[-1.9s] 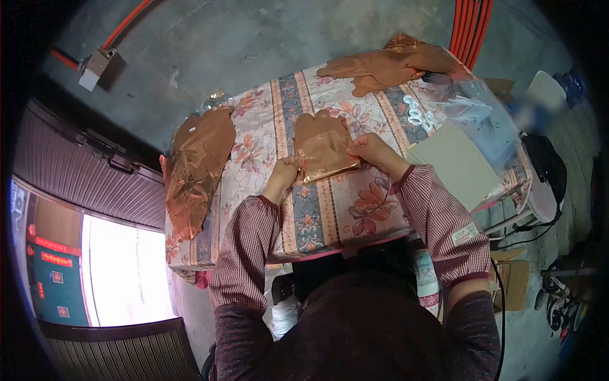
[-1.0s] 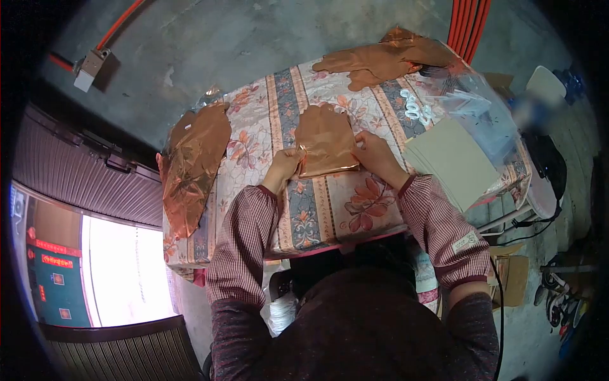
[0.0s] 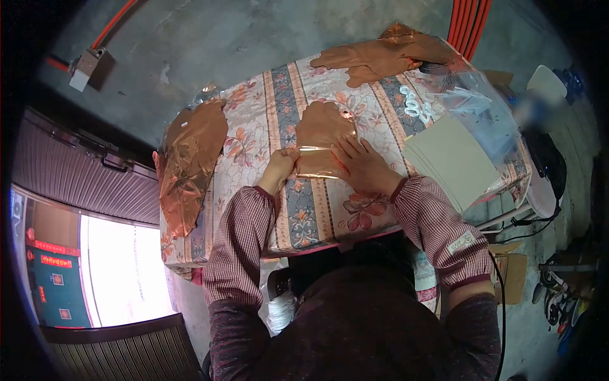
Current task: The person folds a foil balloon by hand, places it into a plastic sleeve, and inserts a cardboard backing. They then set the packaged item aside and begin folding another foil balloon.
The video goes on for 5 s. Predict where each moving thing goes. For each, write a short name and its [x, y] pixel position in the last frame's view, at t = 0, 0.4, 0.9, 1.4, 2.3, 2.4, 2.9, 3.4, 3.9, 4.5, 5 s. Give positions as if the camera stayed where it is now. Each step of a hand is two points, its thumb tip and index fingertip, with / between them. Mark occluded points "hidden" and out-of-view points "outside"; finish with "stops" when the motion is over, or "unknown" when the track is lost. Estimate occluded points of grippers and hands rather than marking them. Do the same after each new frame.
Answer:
copper foil balloon: [324, 140] [323, 141] [324, 140] [322, 139] [293, 157] [292, 157] [295, 121] [318, 169] stops
left hand: [299, 146]/[303, 157] [301, 144]/[303, 157] [310, 169]/[310, 155] [305, 181]/[312, 169] [259, 100]/[270, 108] [255, 99]/[267, 109] [256, 148]/[265, 138] [300, 210]/[303, 189] [307, 208]/[308, 183] [295, 199]/[288, 176] [298, 171]/[294, 162]

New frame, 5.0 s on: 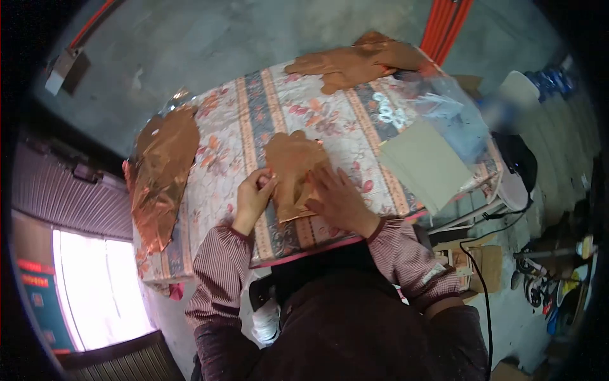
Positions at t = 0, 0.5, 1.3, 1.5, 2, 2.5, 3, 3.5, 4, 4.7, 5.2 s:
copper foil balloon: [296, 175] [297, 174] [299, 174] [305, 163] [299, 175] [302, 175] [303, 171] [306, 177] [303, 211] [311, 207] [313, 208]
left hand: [275, 180]/[270, 171] [271, 175]/[266, 169] [296, 197]/[279, 168] [291, 204]/[280, 170] [296, 196]/[279, 167] [295, 196]/[279, 166] [275, 182]/[252, 157] [291, 199]/[300, 192] [266, 193]/[274, 193] [313, 212]/[298, 177] [313, 214]/[300, 180]
right hand: [311, 201]/[315, 171] [310, 204]/[313, 172] [310, 204]/[314, 173] [282, 210]/[285, 173] [313, 179]/[315, 155] [319, 173]/[324, 171] [311, 162]/[312, 163] [329, 180]/[323, 173] [310, 180]/[306, 173] [329, 175]/[333, 173] [326, 186]/[332, 187]

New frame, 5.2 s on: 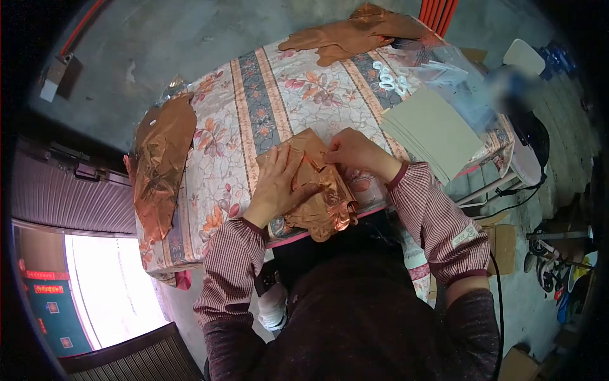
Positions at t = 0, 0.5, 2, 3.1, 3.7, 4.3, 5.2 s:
copper foil balloon: [314, 182] [307, 187] [304, 188] [304, 189] [307, 182] [312, 182] [311, 176]
left hand: [314, 188]/[298, 153] [308, 188]/[298, 151] [273, 173]/[271, 170] [272, 173]/[268, 163] [268, 160]/[259, 144] [295, 176]/[278, 141] unknown
right hand: [326, 157]/[333, 158] [332, 161]/[332, 162] [333, 158]/[334, 155] [307, 146]/[302, 130] [304, 160]/[299, 134] [305, 163]/[299, 133] [361, 209]/[341, 168]

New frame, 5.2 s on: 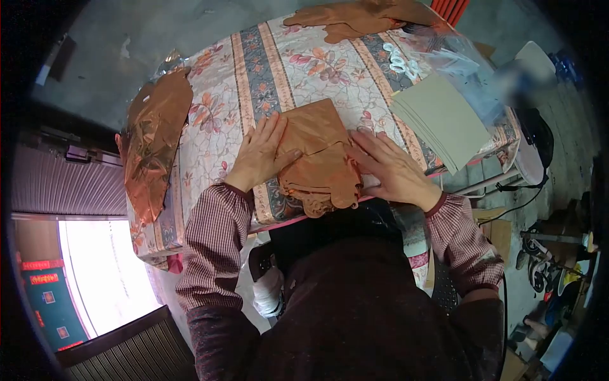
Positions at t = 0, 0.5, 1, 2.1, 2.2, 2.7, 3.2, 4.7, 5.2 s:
copper foil balloon: [317, 155] [315, 156] [311, 156] [310, 154] [310, 153] [305, 138] [303, 123] [317, 151] [310, 136]
right hand: [368, 193]/[349, 148] [356, 187]/[330, 153] [347, 170]/[320, 153] [343, 171]/[323, 162] [344, 171]/[325, 164] [346, 173]/[322, 148] [329, 120]/[326, 115] [353, 166]/[345, 154] [342, 144]/[342, 126]

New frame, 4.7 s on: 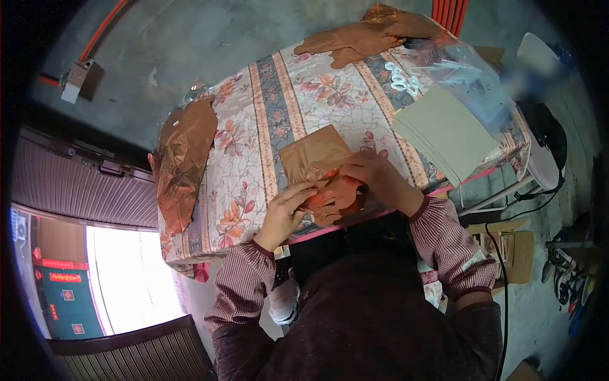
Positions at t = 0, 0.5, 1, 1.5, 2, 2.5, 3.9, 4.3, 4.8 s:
copper foil balloon: [322, 171] [315, 158] [311, 157] [311, 159] [308, 156] [310, 157] [310, 167] [309, 187] [290, 201]
left hand: [302, 210]/[314, 191] [305, 190]/[303, 184] [303, 172]/[295, 168] [305, 172]/[298, 167] [324, 191]/[310, 163] [320, 202]/[311, 171] [298, 185]/[298, 181] [230, 192]/[229, 170] [270, 208]/[291, 193]
right hand: [355, 184]/[346, 173] [342, 164]/[343, 147] [336, 152]/[342, 135] [327, 190]/[326, 158] [333, 192]/[327, 160] [332, 185]/[326, 155] [334, 184]/[322, 167] [347, 197]/[343, 187] [321, 205]/[315, 209]

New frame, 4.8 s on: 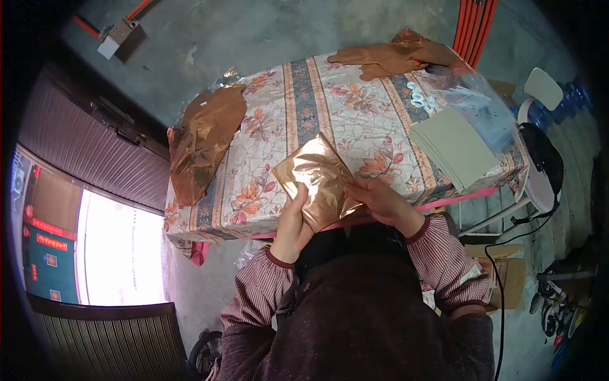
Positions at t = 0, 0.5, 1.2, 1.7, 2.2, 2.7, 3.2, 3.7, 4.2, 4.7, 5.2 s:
copper foil balloon: [316, 181] [314, 179] [308, 163] [300, 166] [305, 165] [309, 167] [308, 163] [291, 169] [303, 165] [339, 152] [355, 140]
cardboard backing sheet: [456, 148] [456, 148] [456, 141] [460, 136] [460, 138] [442, 158] [385, 163] [354, 134] stops
left hand: [298, 182]/[316, 175] [292, 184]/[316, 174] [303, 170]/[306, 162] [291, 172]/[298, 166] [299, 173]/[303, 165] [304, 175]/[306, 169] [302, 170]/[304, 163] [284, 177]/[285, 173] [297, 173]/[300, 167] [334, 150]/[335, 147] [352, 137]/[354, 137]
right hand: [344, 187]/[337, 192] [349, 189]/[342, 187] [443, 154]/[452, 144] [452, 155]/[453, 151] [449, 151]/[452, 150] [404, 178]/[402, 166] [349, 195]/[359, 173] [382, 110]/[385, 110] [370, 128]/[374, 129] [382, 154]/[387, 150] [373, 131]/[370, 120]

